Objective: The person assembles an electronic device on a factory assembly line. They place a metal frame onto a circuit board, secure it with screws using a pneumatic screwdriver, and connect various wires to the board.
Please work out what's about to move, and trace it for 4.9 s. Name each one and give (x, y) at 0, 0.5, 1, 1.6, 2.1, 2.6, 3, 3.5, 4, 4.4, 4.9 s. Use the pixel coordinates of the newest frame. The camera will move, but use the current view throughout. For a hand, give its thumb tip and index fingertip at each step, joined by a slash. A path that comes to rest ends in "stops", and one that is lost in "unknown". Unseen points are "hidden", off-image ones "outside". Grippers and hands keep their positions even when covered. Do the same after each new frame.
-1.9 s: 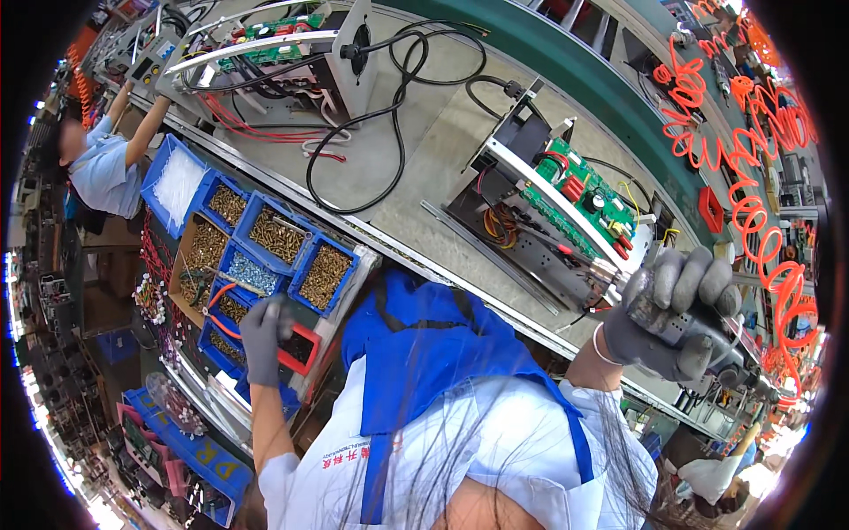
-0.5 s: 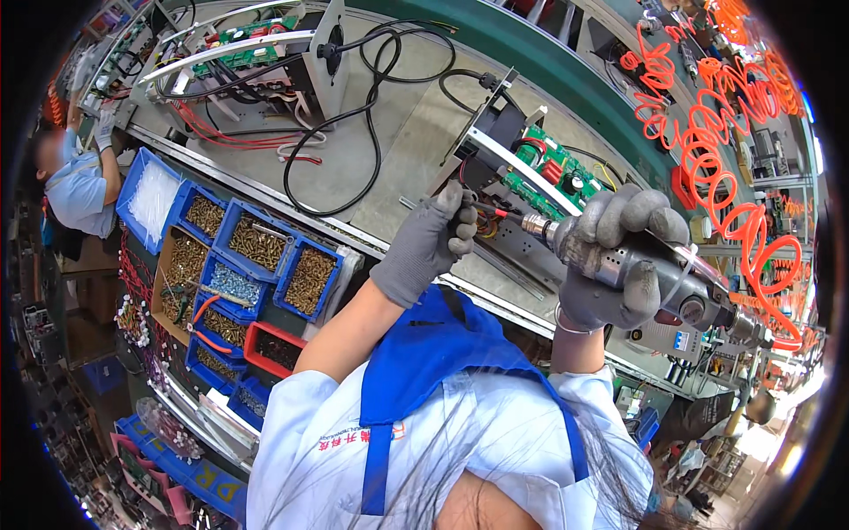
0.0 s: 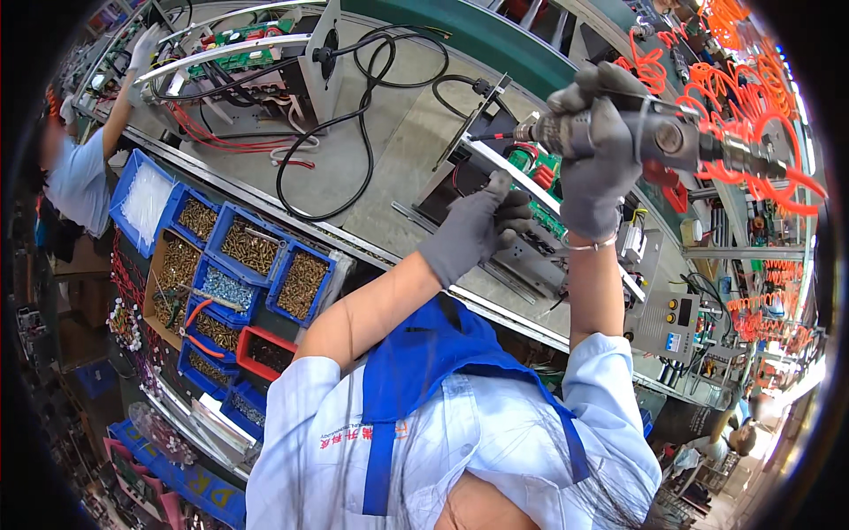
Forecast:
pneumatic screwdriver: (637, 138) (589, 53) (571, 46) (662, 384) (695, 389) (704, 380) (708, 387) (721, 359) (723, 354) (730, 320) (726, 323)
device chassis with green circuit board: (524, 199) (523, 192) (520, 199) (537, 210) stops
left hand: (499, 169)/(519, 198) (509, 165)/(526, 191) (513, 175)/(528, 193) (557, 262)/(560, 279) (609, 282)/(604, 294) (634, 294)/(628, 305) (657, 303)/(640, 315) (632, 303)/(633, 290) stops
right hand: (597, 100)/(608, 68) (547, 37)/(538, 20) (531, 24)/(535, 7) (667, 398)/(701, 361) (693, 398)/(718, 372) (705, 391)/(725, 366) (711, 393)/(731, 373) (719, 338)/(734, 326) (721, 340)/(735, 318) (726, 302)/(728, 284) (730, 310)/(732, 293)

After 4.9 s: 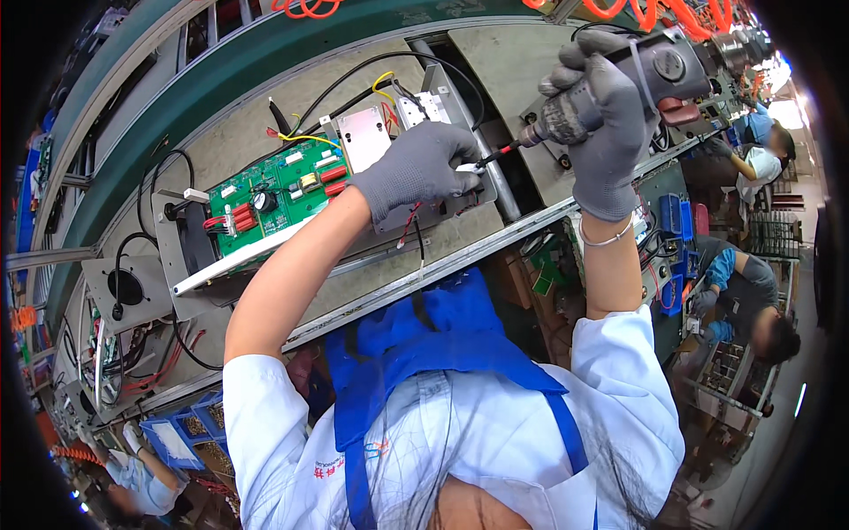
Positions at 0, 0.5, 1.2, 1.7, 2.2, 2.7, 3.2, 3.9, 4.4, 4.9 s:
pneumatic screwdriver: (624, 90) (590, 66) (496, 275) (311, 417) (284, 428) (351, 402) (326, 378) (304, 387) (291, 380) (286, 381)
left hand: (469, 184)/(469, 163) (471, 180)/(452, 152) (377, 255)/(426, 263) (277, 423)/(286, 404) (266, 445)/(250, 442) (248, 439)/(248, 439) (223, 439)/(225, 434) (169, 252)/(186, 225) (194, 209)/(217, 203) (229, 236)/(239, 228)
right hand: (606, 65)/(585, 35) (520, 62)/(524, 43) (452, 295)/(451, 172) (297, 420)/(305, 408) (278, 443)/(274, 405) (357, 434)/(339, 359) (326, 403)/(310, 337) (313, 389)/(286, 366) (286, 399)/(287, 348) (282, 402)/(282, 352)

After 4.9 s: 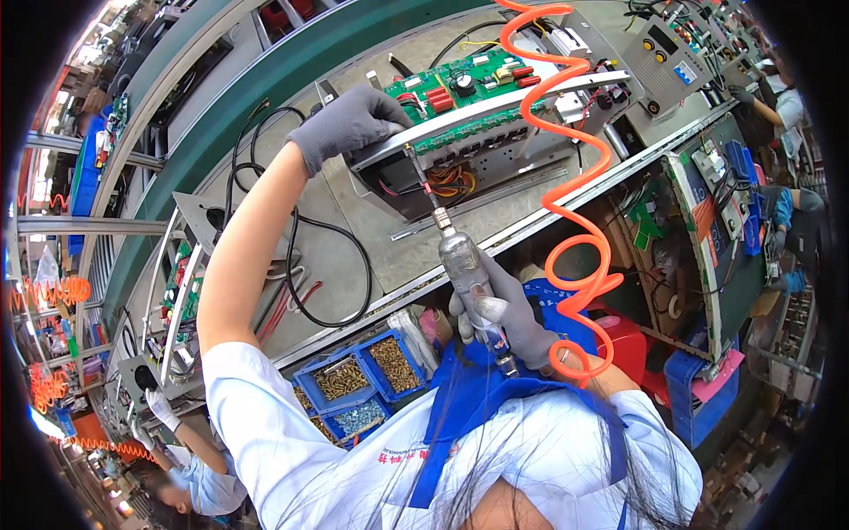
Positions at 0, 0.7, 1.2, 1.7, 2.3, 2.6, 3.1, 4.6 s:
pneumatic screwdriver: (471, 281) (466, 285) (466, 285) (612, 246) (612, 224) (596, 224) (588, 218) (672, 211)
device chassis with green circuit board: (478, 117) (477, 119) (477, 120) (495, 116) (499, 123) (502, 119) (497, 119) (506, 103)
left hand: (396, 132)/(406, 128) (384, 138)/(400, 130) (384, 135)/(398, 125) (458, 67)/(473, 58) (533, 75)/(536, 72) (534, 83)/(538, 78) (521, 88)/(525, 78) (511, 62)/(509, 45)
right hand: (475, 298)/(457, 255) (467, 298)/(453, 257) (467, 298)/(450, 259) (621, 261)/(595, 212) (613, 232)/(592, 196) (579, 246)/(587, 194) (562, 249)/(595, 189) (676, 194)/(659, 192)

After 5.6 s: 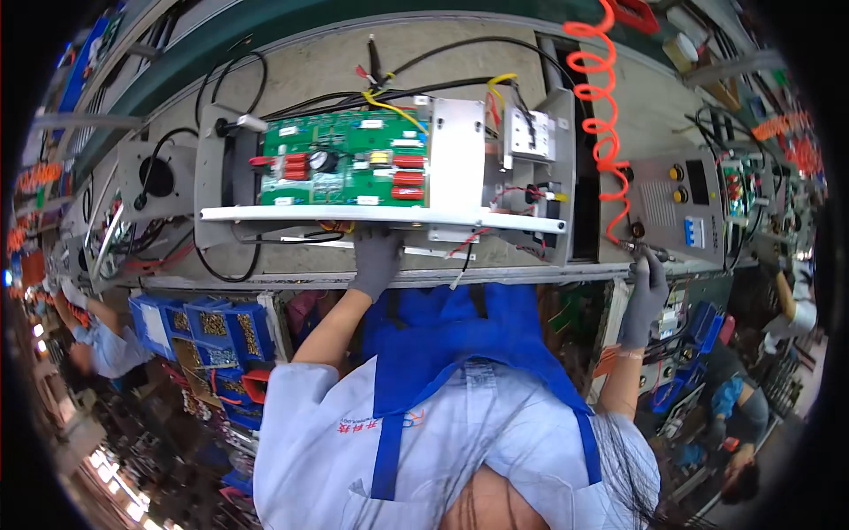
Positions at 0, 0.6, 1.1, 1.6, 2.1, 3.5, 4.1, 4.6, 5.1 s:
device chassis with green circuit board: (385, 172) (372, 167) (379, 170) (347, 144) (327, 146) (326, 157) stops
long metal frame bar: (378, 246) (340, 280) (236, 226) (262, 56) (299, 47) (412, 230) hidden hidden (402, 244)
black wire bundle with white connectors: (373, 64) (373, 64) (373, 64) (373, 64) hidden hidden (434, 167) (420, 220) (415, 173)
black power cable: (471, 41) (471, 41) (471, 41) (471, 41) (471, 41) (471, 41) (376, 278) (350, 300) (312, 288)
left hand: (399, 251)/(400, 239) (331, 280)/(311, 259) (255, 202)/(265, 223) (294, 49)/(285, 60) (341, 58)/(341, 47) (382, 196)/(383, 183) (422, 194)/(435, 202) (364, 210)/(392, 182) (405, 242)/(405, 227)
right hand: (642, 261)/(644, 249) (564, 88)/(550, 101) (563, 103)/(549, 109) (425, 286)/(434, 287) (247, 338)/(220, 300) (408, 234)/(390, 202) (391, 244)/(406, 236) (395, 259)/(426, 232) (406, 203)/(404, 188)

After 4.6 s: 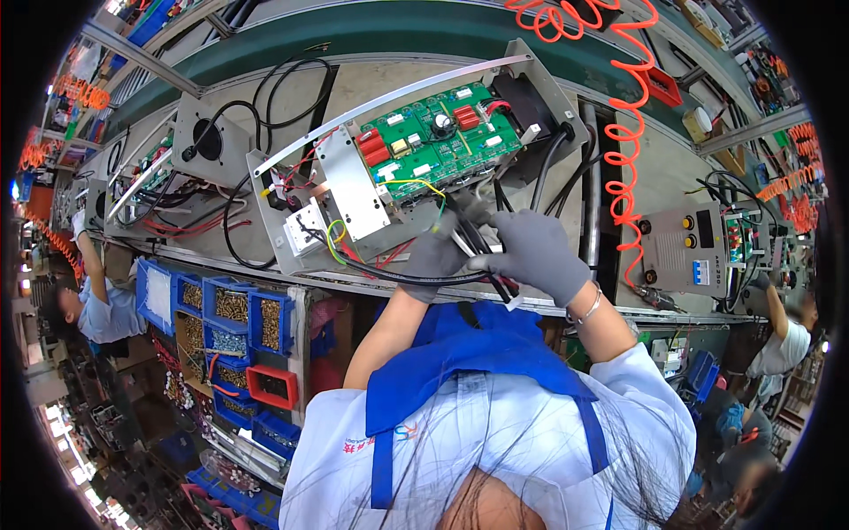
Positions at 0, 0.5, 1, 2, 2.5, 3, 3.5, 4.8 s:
device chassis with green circuit board: (414, 162) (414, 162) (414, 162) (414, 162) (414, 162) (414, 162) (412, 169) (387, 170)
black wire bundle with white connectors: (475, 241) (472, 200) (488, 189) (498, 195) (421, 155) (418, 157) (426, 162) (400, 180)
black power cable: (438, 281) (387, 241) stops
left hand: (449, 211)/(473, 196) (466, 255)/(462, 244) (484, 213)/(475, 171) (498, 209)/(503, 166) (411, 153)/(401, 141) (367, 191)/(340, 174) (289, 228)/(266, 215) (302, 261)/(268, 251)
right hand: (474, 257)/(500, 241) (480, 216)/(478, 204) (442, 247)/(436, 241) (483, 200)/(508, 161) (414, 161)/(412, 155) (410, 153)/(411, 146) (420, 155)/(423, 149) (394, 202)/(386, 173)

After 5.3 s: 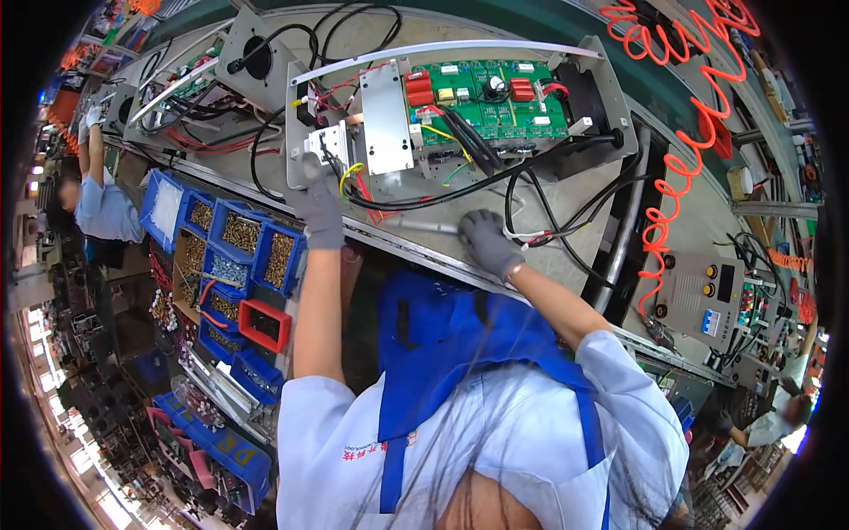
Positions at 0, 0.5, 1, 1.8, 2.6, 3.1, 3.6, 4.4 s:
device chassis with green circuit board: (451, 119) (456, 113) (456, 113) (477, 118) (453, 112) stops
long metal frame bar: (444, 229) (474, 207) (511, 156) (476, 123) (459, 117) (444, 127) (435, 129) (398, 136)
left hand: (307, 155)/(288, 147) (188, 213)/(164, 191) (431, 128)/(434, 123) (332, 65)/(341, 67) (292, 227)/(276, 204) (248, 267)/(238, 259) (250, 236)/(251, 228) (230, 196)/(235, 190)
right hand: (466, 239)/(463, 228) (516, 243)/(512, 216) (593, 223)/(595, 194) (446, 136)/(435, 116) (447, 136)/(440, 103) (474, 128)/(463, 84) (504, 160)/(523, 119) (347, 219)/(335, 180)

